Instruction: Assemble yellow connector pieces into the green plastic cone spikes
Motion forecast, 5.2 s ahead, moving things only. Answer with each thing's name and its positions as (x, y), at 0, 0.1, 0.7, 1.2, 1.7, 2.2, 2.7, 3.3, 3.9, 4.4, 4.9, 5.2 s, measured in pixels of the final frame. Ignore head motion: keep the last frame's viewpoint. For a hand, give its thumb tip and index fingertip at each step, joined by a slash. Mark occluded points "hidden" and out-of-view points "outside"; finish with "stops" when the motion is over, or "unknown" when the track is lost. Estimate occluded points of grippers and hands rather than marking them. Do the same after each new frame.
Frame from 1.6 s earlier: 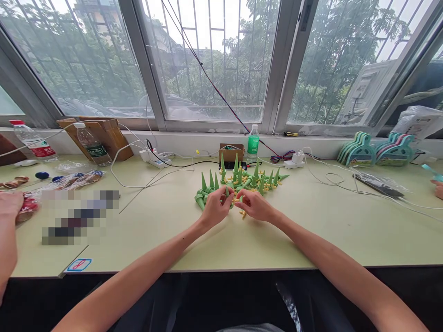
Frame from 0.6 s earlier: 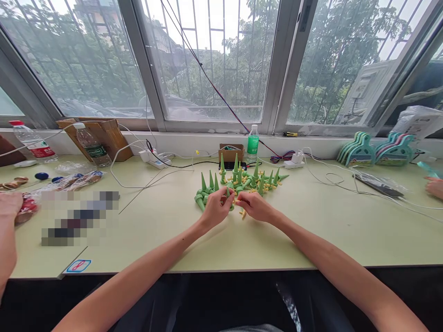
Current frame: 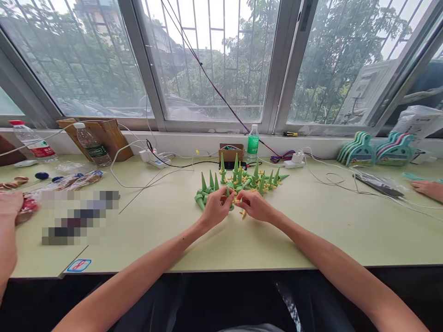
green plastic cone spike: (230, 199) (230, 199) (231, 201) (236, 207) (239, 193) stops
left hand: (235, 194)/(233, 198) (235, 194)/(234, 199) (237, 195)/(236, 199) (239, 197)/(244, 197) (239, 199)/(241, 196) (243, 208)/(244, 209) (242, 210)/(244, 213) (241, 213)/(242, 220) (241, 219)/(241, 228) stops
right hand: (237, 203)/(241, 205) (237, 203)/(242, 206) (235, 205)/(240, 207) (235, 203)/(244, 208) (256, 180)/(262, 185) (257, 178)/(264, 186) (254, 182)/(258, 189) (244, 189)/(245, 194) (245, 151)/(246, 157) (241, 153)/(243, 159) stops

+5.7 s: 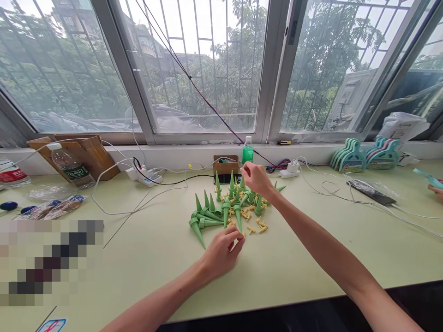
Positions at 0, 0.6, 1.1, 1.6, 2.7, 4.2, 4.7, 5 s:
green plastic cone spike: (238, 214) (238, 214) (238, 214) (238, 214) (240, 211) (229, 210) (223, 216) (224, 217)
left hand: (242, 240)/(244, 247) (242, 239)/(243, 247) (243, 237)/(243, 245) (239, 231)/(241, 236) (232, 220)/(235, 219) (234, 213)/(233, 208) (223, 205)/(221, 212) (224, 207)/(220, 216)
right hand: (242, 169)/(244, 175) (239, 176)/(242, 182) (239, 178)/(239, 176) (242, 196)/(242, 200) (242, 204)/(237, 200) (238, 204)/(238, 201) (242, 203)/(239, 203) (243, 208)/(235, 203)

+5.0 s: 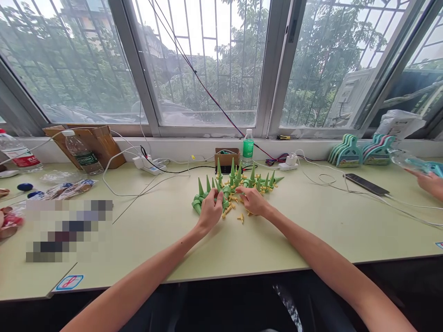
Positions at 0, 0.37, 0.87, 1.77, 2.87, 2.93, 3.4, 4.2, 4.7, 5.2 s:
green plastic cone spike: (223, 199) (223, 200) (224, 200) (226, 203) stops
left hand: (223, 193)/(220, 201) (225, 193)/(221, 201) (226, 194)/(222, 202) (230, 196)/(226, 202) (232, 198)/(228, 204) (232, 198)/(228, 204) (233, 199)/(229, 205) (235, 200)/(230, 206) (233, 199)/(230, 205) (232, 197)/(227, 203)
right hand: (241, 196)/(234, 191) (241, 197)/(234, 194) (248, 197)/(241, 190) (248, 196)/(243, 191) (245, 188)/(249, 198) (246, 185)/(248, 195) (250, 185)/(253, 194) (252, 197)/(246, 199) (247, 198)/(246, 198) (250, 205)/(248, 202)

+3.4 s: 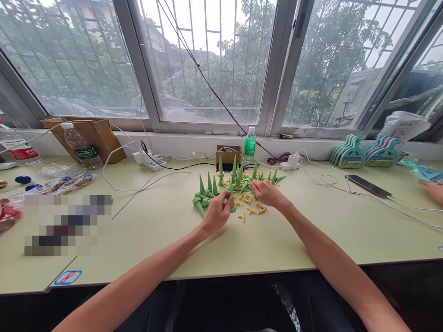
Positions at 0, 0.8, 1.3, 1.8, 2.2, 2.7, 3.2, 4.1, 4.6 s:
left hand: (234, 197)/(230, 203) (235, 199)/(231, 204) (234, 197)/(230, 203) (233, 195)/(228, 201) (233, 195)/(228, 201) (231, 194)/(227, 201) (230, 193)/(228, 198) (235, 196)/(234, 194) (237, 196)/(236, 194)
right hand: (251, 183)/(254, 192) (253, 196)/(247, 197) (248, 196)/(247, 197) (251, 203)/(249, 200) (253, 203)/(250, 201) (253, 206)/(248, 201) (242, 198)/(239, 193) (238, 194)/(242, 196) (239, 192)/(244, 194)

